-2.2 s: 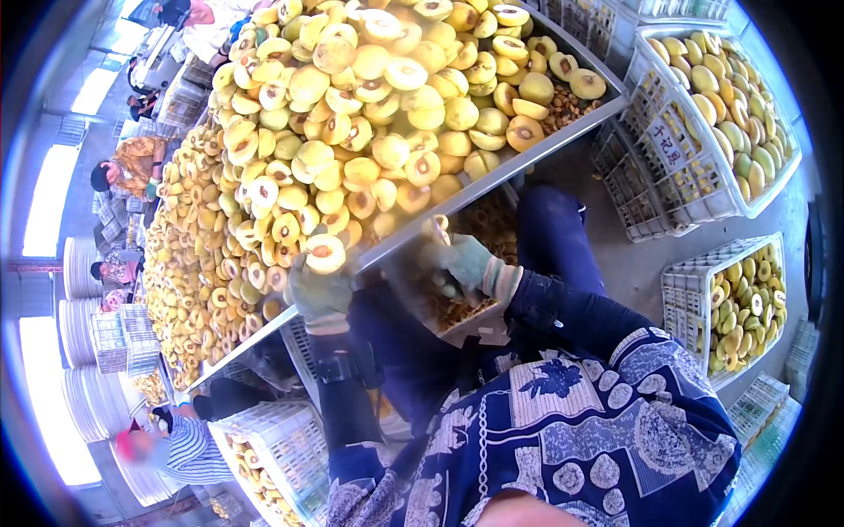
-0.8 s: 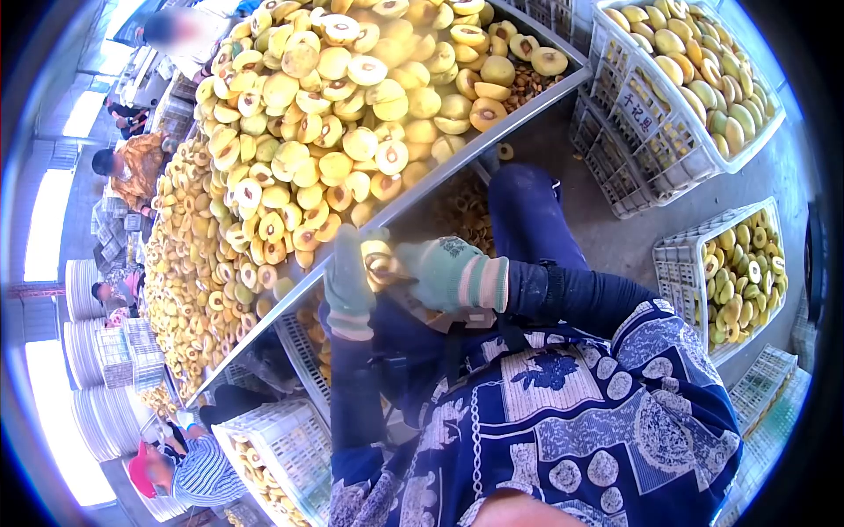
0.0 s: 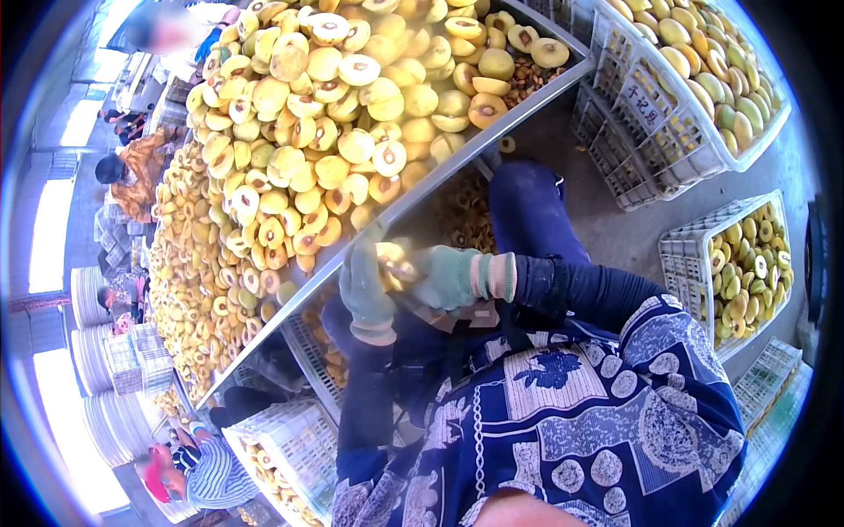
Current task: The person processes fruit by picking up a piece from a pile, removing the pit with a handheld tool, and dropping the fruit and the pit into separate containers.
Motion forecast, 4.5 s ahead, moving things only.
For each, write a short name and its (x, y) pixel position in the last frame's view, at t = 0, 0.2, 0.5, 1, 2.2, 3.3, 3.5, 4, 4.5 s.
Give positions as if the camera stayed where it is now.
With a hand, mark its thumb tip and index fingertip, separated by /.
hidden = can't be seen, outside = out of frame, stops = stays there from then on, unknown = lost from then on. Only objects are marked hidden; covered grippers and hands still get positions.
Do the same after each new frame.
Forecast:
metal loop pitting tool with wooden handle: (411, 271) (413, 280) (411, 280) (408, 252) (409, 255) (416, 281) (419, 281) (423, 283) (427, 284)
yellow peach half: (392, 266) (397, 275) (399, 273) (320, 278) hidden hidden hidden hidden hidden
yellow peach half: hidden hidden hidden hidden (375, 253) (399, 277) (401, 277) (408, 275) (412, 279)
left hand: (369, 245)/(379, 224) (378, 242)/(390, 231) (369, 236)/(388, 230) (305, 264)/(298, 256) (339, 243)/(346, 211) (356, 244)/(387, 236) (376, 240)/(400, 237) (376, 239)/(397, 236) (396, 241)/(407, 241)
right hand: (394, 272)/(407, 283) (399, 297)/(420, 295) (413, 301)/(418, 300) (400, 265)/(411, 270) (386, 271)/(404, 265) (418, 299)/(427, 298) (413, 288)/(416, 288) (421, 302)/(423, 294) (422, 301)/(425, 290)

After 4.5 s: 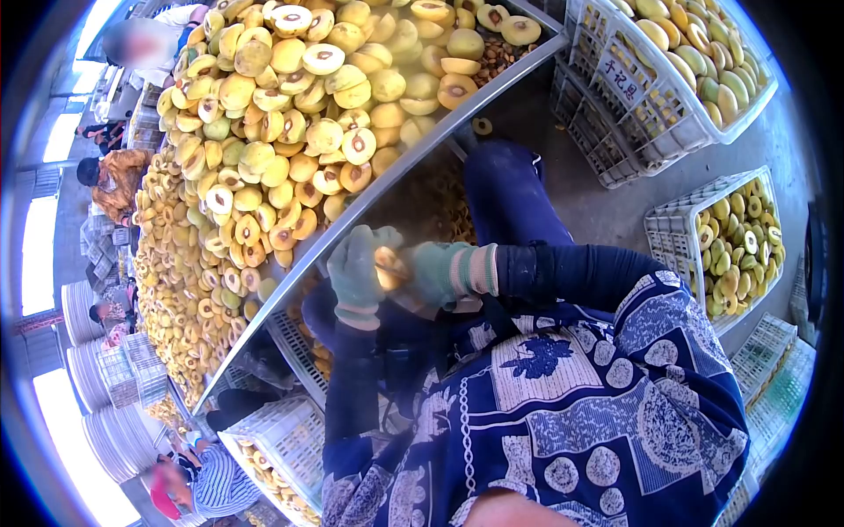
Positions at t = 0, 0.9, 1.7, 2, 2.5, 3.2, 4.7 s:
metal loop pitting tool with wooden handle: (404, 271) (393, 276) (397, 274) (403, 232) (395, 236) (395, 239) (392, 286)
yellow peach half: (386, 267) (378, 266) (363, 267) (361, 275) (371, 285) (369, 280) (369, 274)
left hand: (367, 230)/(379, 229) (347, 242)/(356, 227) (323, 262)/(329, 221) (356, 281)/(344, 240) (391, 283)/(366, 243) (386, 277)/(364, 243) (351, 269)/(351, 230)
right hand: (399, 290)/(402, 278) (389, 287)/(382, 269) (380, 281)/(378, 268) (371, 240)/(385, 269) (386, 268)/(386, 285) (385, 275)/(387, 287) (407, 283)/(402, 276)

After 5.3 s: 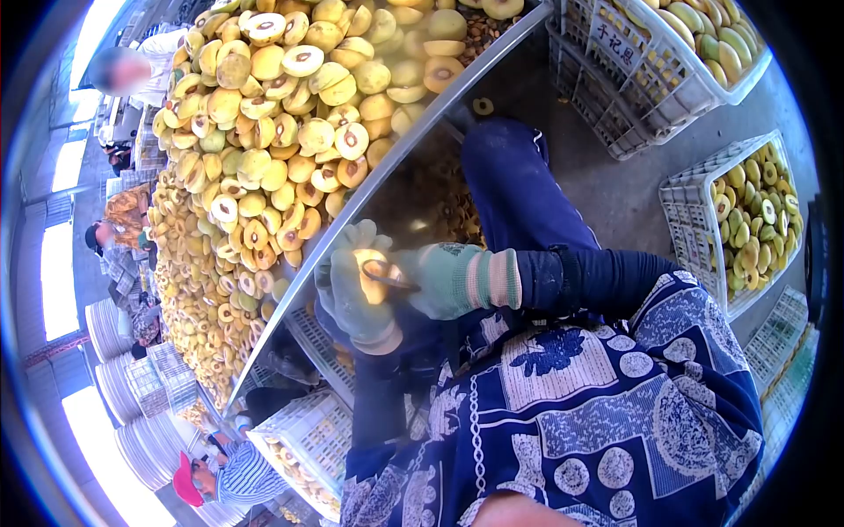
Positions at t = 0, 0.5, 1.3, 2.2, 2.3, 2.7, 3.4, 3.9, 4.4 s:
metal loop pitting tool with wooden handle: (398, 279) (395, 278) (394, 273) (401, 275) (401, 278) (404, 266) (400, 282) (373, 285) (375, 245)
yellow peach half: (372, 274) (375, 270) (376, 265) (386, 257) (386, 258) (387, 261) (398, 264) (374, 262) hidden
left hand: (334, 256)/(348, 227) (337, 247)/(345, 227) (343, 241)/(349, 228) (361, 232)/(366, 222) (362, 231)/(368, 220) (367, 244)/(369, 217) (375, 240)/(386, 226) (352, 241)/(351, 226) (272, 282)/(273, 278)
right hand: (409, 291)/(410, 287) (395, 295)/(387, 282) (400, 282)/(387, 265) (407, 294)/(404, 288) (408, 297)/(408, 293) (409, 289)/(409, 287) (405, 308)/(416, 315) (363, 297)/(371, 318) (363, 258)/(372, 268)

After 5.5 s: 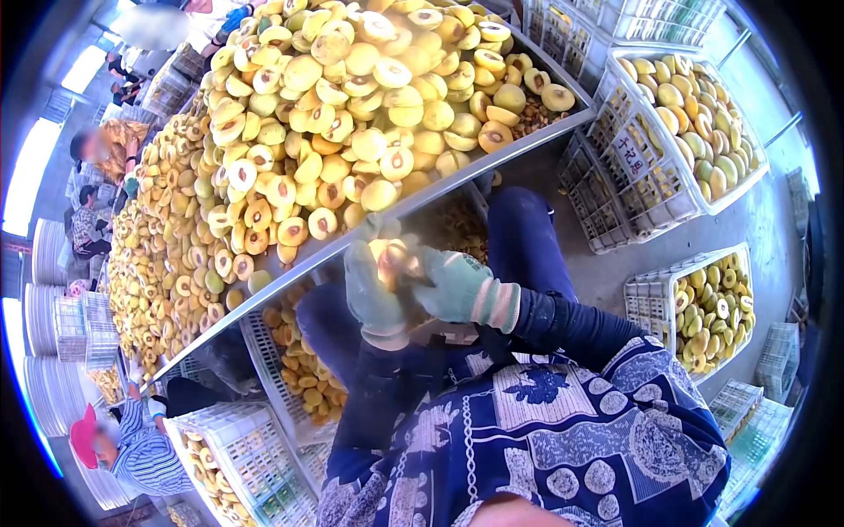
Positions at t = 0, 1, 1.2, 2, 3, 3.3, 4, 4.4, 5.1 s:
metal loop pitting tool with wooden handle: (413, 265) (410, 279) (411, 283) (395, 288) (397, 259) (410, 265) (405, 288) (407, 292) (409, 294)
yellow peach half: hidden (338, 218) (338, 218) (338, 218) (345, 244) (379, 263) (385, 279) (389, 280) (395, 280)
left hand: (357, 244)/(371, 216) (356, 252)/(368, 230) (364, 249)/(382, 230) (362, 257)/(364, 234) (331, 236)/(343, 211) (343, 245)/(363, 218) (356, 257)/(365, 240) (366, 257)/(371, 241) (375, 258)/(384, 245)
right hand: (409, 283)/(406, 253) (399, 288)/(401, 284) (402, 295)/(408, 290) (397, 296)/(400, 322) (386, 276)/(387, 273) (401, 281)/(398, 262) (403, 310)/(388, 293) (400, 311)/(397, 308) (413, 321)/(419, 324)

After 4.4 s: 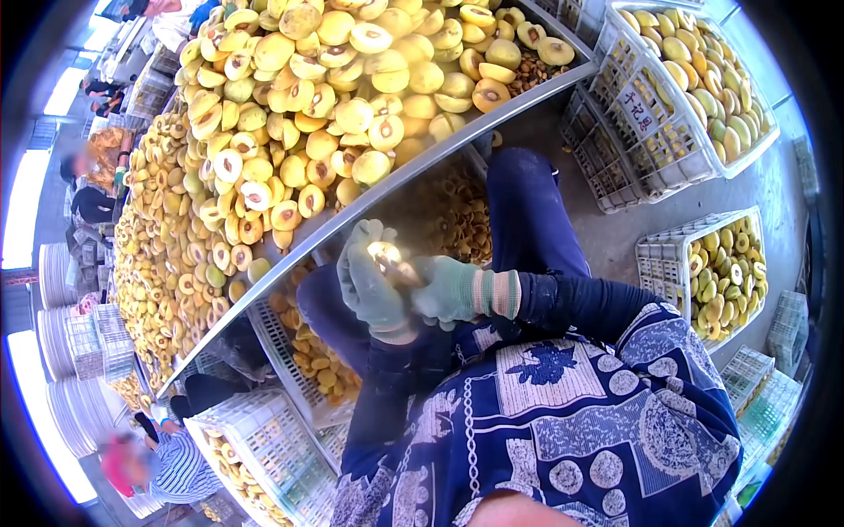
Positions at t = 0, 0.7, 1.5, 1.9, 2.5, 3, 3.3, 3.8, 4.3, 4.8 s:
metal loop pitting tool with wooden handle: (406, 271) (407, 275) (380, 271) (398, 221) (410, 199) (401, 233) (394, 257) (406, 276) (410, 266) (392, 267)
yellow peach half: (385, 260) (392, 258) (364, 256) hidden hidden hidden hidden hidden hidden hidden
yellow peach half: (311, 200) (311, 200) (311, 200) (311, 200) (316, 202) (366, 252) (370, 263) (386, 272) (393, 254) (342, 262)
left hand: (358, 238)/(362, 220) (368, 238)/(378, 222) (346, 242)/(335, 228) (268, 236)/(256, 233) (329, 207)/(319, 183) (340, 228)/(341, 196) (360, 232)/(345, 208) (368, 237)/(372, 214) (359, 224)/(378, 205) (328, 243)/(316, 230)
right hand: (399, 293)/(397, 289) (413, 304)/(421, 306) (388, 278)/(387, 304) (388, 231)/(389, 245) (394, 210)/(399, 228) (379, 250)/(384, 244) (396, 278)/(390, 252) (411, 302)/(406, 299) (404, 292)/(413, 301) (389, 278)/(393, 308)

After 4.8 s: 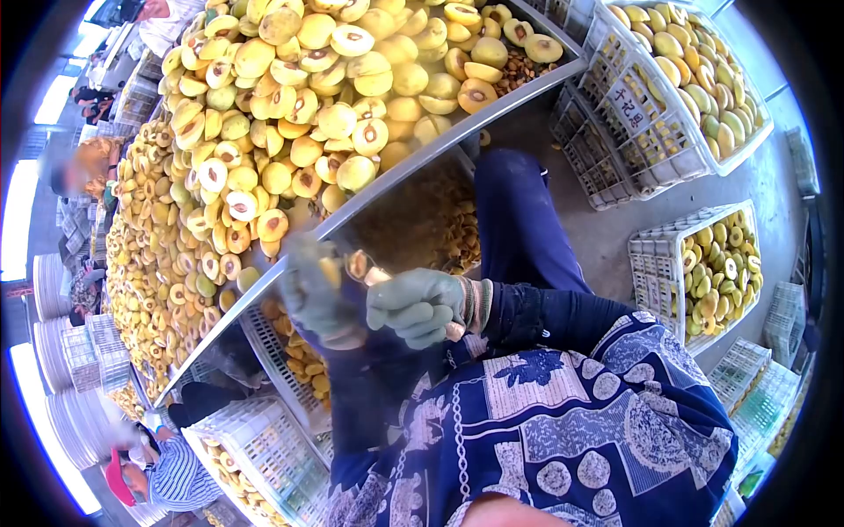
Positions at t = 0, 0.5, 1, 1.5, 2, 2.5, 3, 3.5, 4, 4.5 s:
metal loop pitting tool with wooden handle: (377, 278) (451, 173) (477, 142) (477, 142) (461, 159) (461, 185) (414, 224) (418, 224) (420, 250) (412, 258)
yellow peach half: (356, 173) (356, 173) (356, 173) (356, 173) (356, 173) (328, 178) (372, 224) (395, 251) (384, 253) (394, 252)
left hand: (313, 254)/(301, 241) (345, 244)/(334, 242) (430, 208)/(422, 189) (423, 201)/(417, 187) (411, 193)/(403, 180) (323, 146)/(324, 145) (345, 230)/(361, 183) (367, 239)/(393, 211) (349, 238)/(362, 208) (358, 238)/(368, 207)
right hand: (374, 289)/(380, 320) (434, 180)/(428, 197) (464, 145)/(453, 168) (464, 146)/(452, 167) (443, 161)/(435, 178) (443, 191)/(438, 205) (391, 244)/(392, 246) (405, 245)/(406, 242) (413, 268)/(417, 250) (419, 282)/(421, 257)

